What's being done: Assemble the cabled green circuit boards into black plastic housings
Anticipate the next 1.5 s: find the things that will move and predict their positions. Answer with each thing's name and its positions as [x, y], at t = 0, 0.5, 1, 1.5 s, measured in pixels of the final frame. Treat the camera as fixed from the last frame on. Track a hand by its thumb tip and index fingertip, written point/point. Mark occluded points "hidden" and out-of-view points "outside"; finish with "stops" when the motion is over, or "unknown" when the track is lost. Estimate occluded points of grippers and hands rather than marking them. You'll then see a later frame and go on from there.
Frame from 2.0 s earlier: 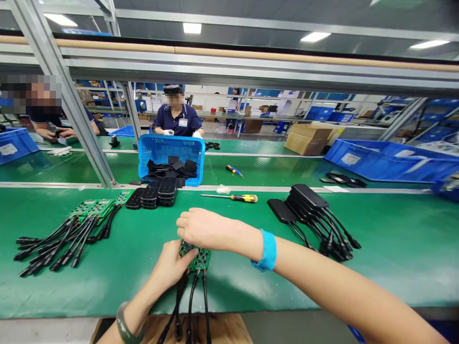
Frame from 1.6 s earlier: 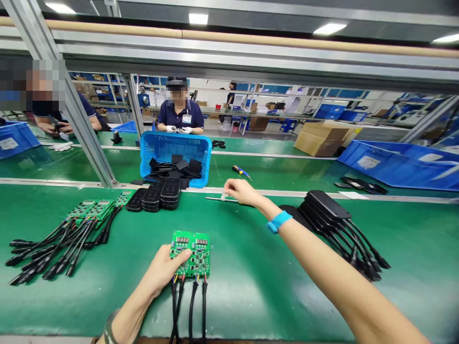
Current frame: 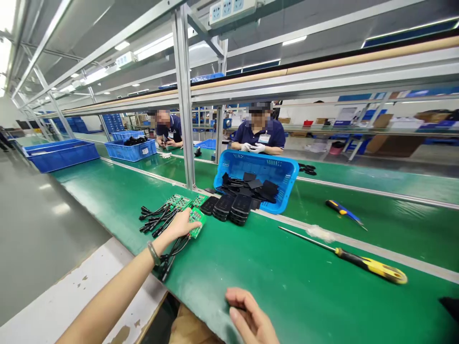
pair of cabled green circuit boards: [178, 202] [176, 200] [199, 224] [255, 310]
left hand: [202, 220]/[199, 216] [176, 197]/[172, 194] [199, 230]/[194, 223] [256, 316]/[249, 318]

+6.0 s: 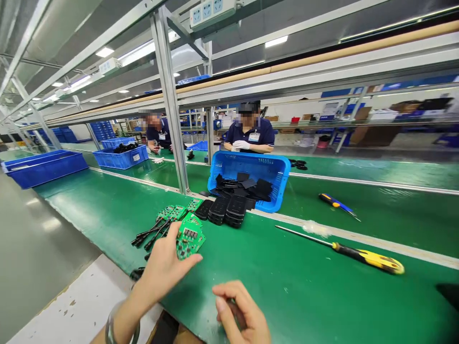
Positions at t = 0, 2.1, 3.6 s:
left hand: [198, 252]/[186, 228] [188, 244]/[195, 216] [200, 285]/[223, 253]

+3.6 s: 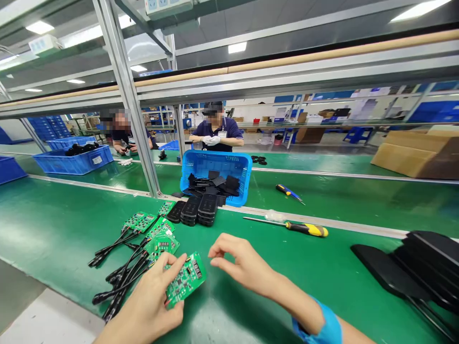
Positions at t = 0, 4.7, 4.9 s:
cabled green circuit board: [146, 223] outside outside
cabled green circuit board: [134, 221] [214, 342] [209, 340]
left hand: [171, 300]/[194, 259] [215, 341]/[232, 320] [220, 337]/[226, 330]

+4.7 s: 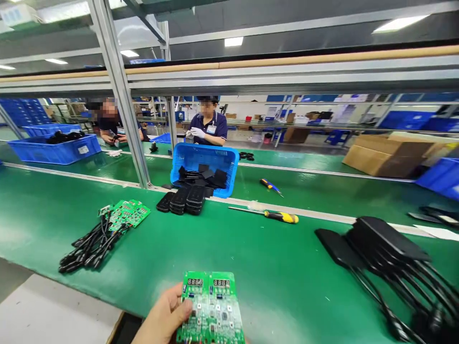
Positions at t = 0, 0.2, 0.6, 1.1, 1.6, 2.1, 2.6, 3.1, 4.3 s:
cabled green circuit board: [225, 308] [220, 304] [214, 311] [212, 297] [210, 295] [206, 283] [196, 283] [200, 285] [203, 276]
cabled green circuit board: [194, 306] [190, 307] [184, 319] [188, 305] [188, 309] [184, 281] stops
left hand: [194, 301]/[210, 288] [199, 299]/[205, 296] [195, 317]/[195, 324] [196, 305]/[195, 318] [199, 310]/[201, 310] [191, 277]/[191, 286] [190, 278]/[191, 289] [189, 276]/[188, 284] [189, 274]/[189, 285]

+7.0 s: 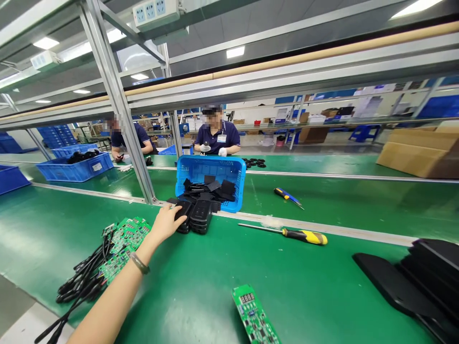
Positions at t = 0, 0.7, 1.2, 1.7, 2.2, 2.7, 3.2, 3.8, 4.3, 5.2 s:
yellow and black screwdriver: [290, 234] [290, 234] [290, 234] [290, 234] [290, 234] [290, 234] [280, 241] outside [278, 262] [270, 299]
black plastic housing: [172, 207] [184, 216] [182, 327] [185, 321] [199, 312] [209, 313] [211, 313] [205, 312] [206, 318] [173, 317]
cabled green circuit board: hidden hidden [211, 307] [203, 314] [206, 308] [213, 310] [215, 309] [212, 308] [214, 312] [188, 306]
left hand: [185, 217]/[182, 207] [186, 207]/[179, 198] outside/[203, 276] [198, 331]/[196, 277] [197, 306]/[194, 275] [206, 329]/[222, 314] [211, 331]/[226, 318] outside/[212, 311] [202, 319]/[218, 317] [179, 301]/[203, 271]

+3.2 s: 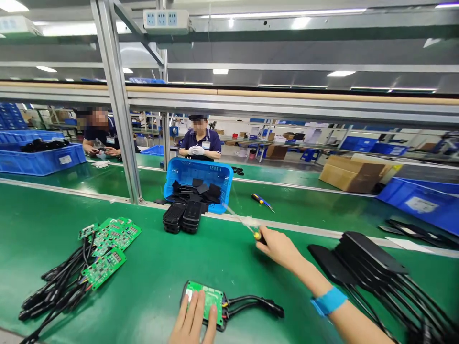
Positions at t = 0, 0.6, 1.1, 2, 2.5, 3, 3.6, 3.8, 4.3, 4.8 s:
yellow and black screwdriver: [260, 237] [267, 321] [259, 255] [263, 279] stops
black plastic housing: [204, 305] [203, 303] [204, 306] [184, 297] [169, 326] [171, 335] [169, 327] [170, 332] [166, 330] [163, 335]
cabled green circuit board: [204, 303] [205, 301] [206, 304] [189, 298] [175, 323] [176, 336] [174, 326] [174, 330] [171, 328] [168, 335]
left hand: [200, 325]/[215, 309] outside/[208, 302] [195, 313]/[210, 309] [184, 293]/[200, 265] [177, 299]/[182, 287] [183, 339]/[191, 311] [178, 310]/[186, 297] [176, 308]/[185, 297] [171, 306]/[181, 299] [170, 332]/[182, 316]
right hand: [262, 241]/[260, 240] [225, 301]/[228, 312] [253, 251]/[252, 255] [200, 288]/[199, 298] outside outside outside outside outside [203, 337]/outside

